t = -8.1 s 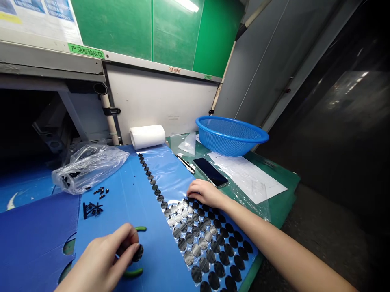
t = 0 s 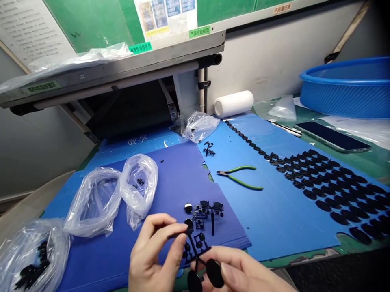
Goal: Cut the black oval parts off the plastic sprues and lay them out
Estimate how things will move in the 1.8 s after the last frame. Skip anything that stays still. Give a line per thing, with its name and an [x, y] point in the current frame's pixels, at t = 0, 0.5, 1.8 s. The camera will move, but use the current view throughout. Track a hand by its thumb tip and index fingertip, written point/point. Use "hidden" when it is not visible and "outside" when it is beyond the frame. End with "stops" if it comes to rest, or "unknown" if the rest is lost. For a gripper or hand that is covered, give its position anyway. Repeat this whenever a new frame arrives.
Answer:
black plastic sprue with two ovals: [198, 255] [198, 262] [197, 248]
left hand: [184, 234]/[185, 230] [187, 240]/[191, 241] [181, 240]/[186, 237]

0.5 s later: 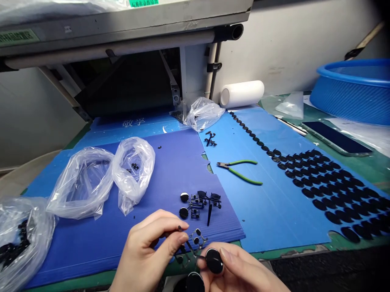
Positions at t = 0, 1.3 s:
black plastic sprue with two ovals: [196, 255] [195, 240]
right hand: [220, 246]/[204, 267] [215, 246]/[192, 249]

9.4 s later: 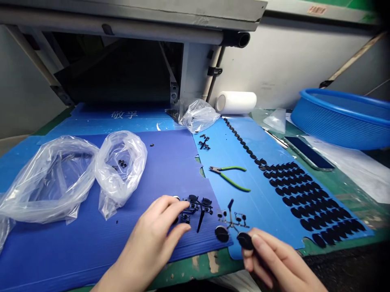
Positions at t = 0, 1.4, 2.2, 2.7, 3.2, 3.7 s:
black plastic sprue with two ovals: [232, 225] [188, 149] stops
black plastic sprue with two ovals: [194, 208] [198, 172] stops
left hand: [184, 223]/[192, 207] [209, 143]/[205, 143] [207, 134]/[205, 132] [209, 133]/[207, 132] [197, 137]/[194, 137] [192, 143]/[188, 144]
right hand: [247, 236]/[245, 264] [237, 192]/[231, 166] [206, 136]/[205, 134] [205, 129]/[204, 127] [206, 136]/[205, 134] [225, 146]/[223, 145]

